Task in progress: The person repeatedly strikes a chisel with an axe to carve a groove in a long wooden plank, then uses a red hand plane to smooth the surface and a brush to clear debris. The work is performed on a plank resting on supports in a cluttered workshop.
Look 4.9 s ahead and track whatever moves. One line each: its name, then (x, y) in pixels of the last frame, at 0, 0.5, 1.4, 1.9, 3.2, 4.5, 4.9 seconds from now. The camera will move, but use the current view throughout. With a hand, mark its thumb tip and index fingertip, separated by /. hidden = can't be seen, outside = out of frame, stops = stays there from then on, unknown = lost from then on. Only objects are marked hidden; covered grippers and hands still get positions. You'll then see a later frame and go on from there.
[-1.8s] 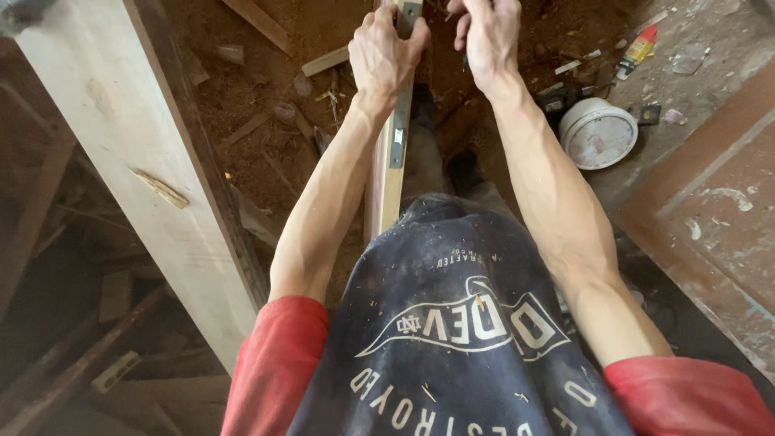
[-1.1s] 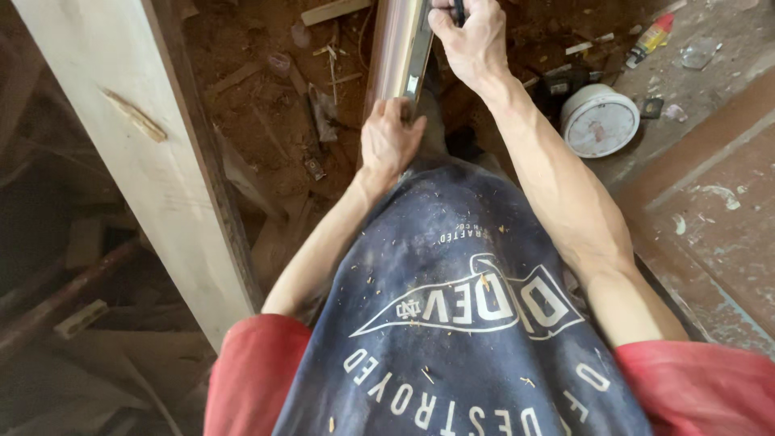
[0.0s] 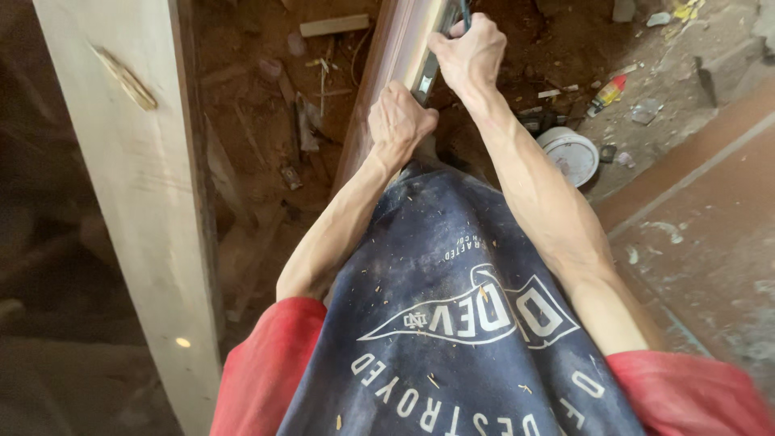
red mortise lock with metal faceplate: (435, 51) (450, 62) (483, 65) (472, 85) (449, 38) (432, 53) (438, 38)
dark pen: (465, 15) (483, 25) (543, 23) (528, 56) (457, 19) outside outside
left hand: (423, 109)/(403, 99) (428, 116)/(421, 107) (472, 147)/(464, 137) (423, 118)/(424, 94) (434, 110)/(422, 106) outside outside
right hand: (439, 39)/(458, 38) (449, 45)/(469, 45) (506, 18)/(518, 37) (499, 39)/(512, 58) (446, 40)/(459, 48) outside outside

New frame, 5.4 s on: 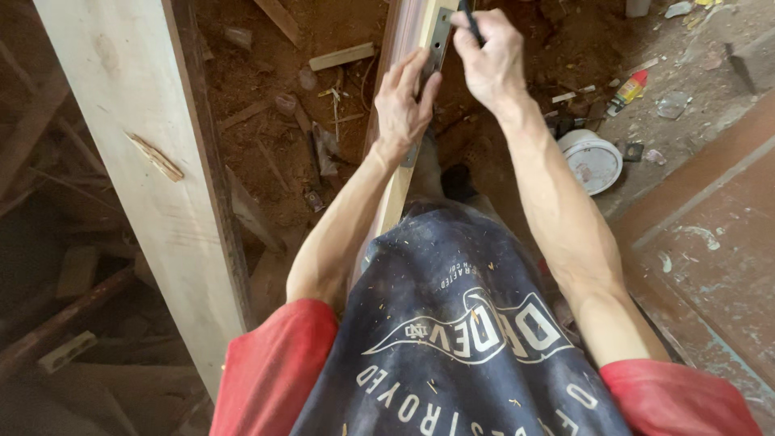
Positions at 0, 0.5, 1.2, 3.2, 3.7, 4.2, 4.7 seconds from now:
red mortise lock with metal faceplate: (427, 85) (434, 77) (421, 92) (420, 106) (415, 121) (415, 136) (419, 136)
dark pen: (472, 24) (475, 26) (487, 21) hidden (435, 170) (424, 210) (418, 200)
left hand: (436, 74)/(423, 47) (442, 85)/(428, 56) (442, 21)/(428, 2) (401, 162)/(395, 152) (401, 159)/(396, 150) (404, 156)/(397, 149) (414, 153)/(406, 148)
right hand: (463, 28)/(458, 24) (462, 31)/(465, 13) outside/(506, 8) unknown

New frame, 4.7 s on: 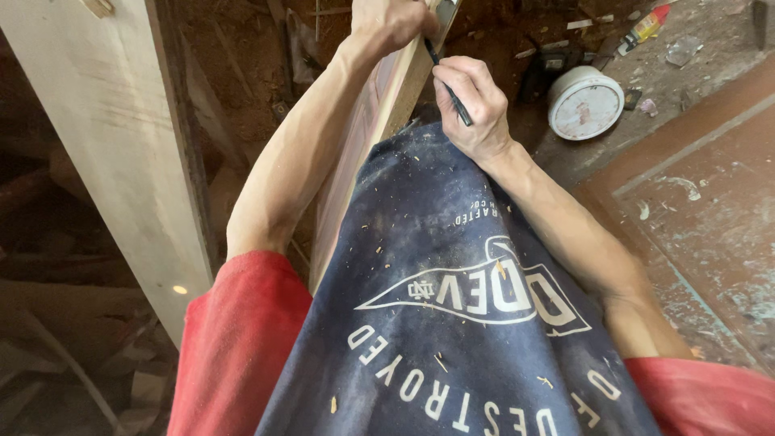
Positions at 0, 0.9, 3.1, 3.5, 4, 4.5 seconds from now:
red mortise lock with metal faceplate: (446, 10) (449, 4) outside outside outside outside
dark pen: (449, 85) (506, 44) hidden outside outside outside
left hand: (436, 35)/(425, 27) (434, 38)/(413, 28) (431, 48)/(410, 25) (422, 51)/(401, 27) outside outside
right hand: (438, 80)/(439, 69) (487, 44)/(496, 40) unknown

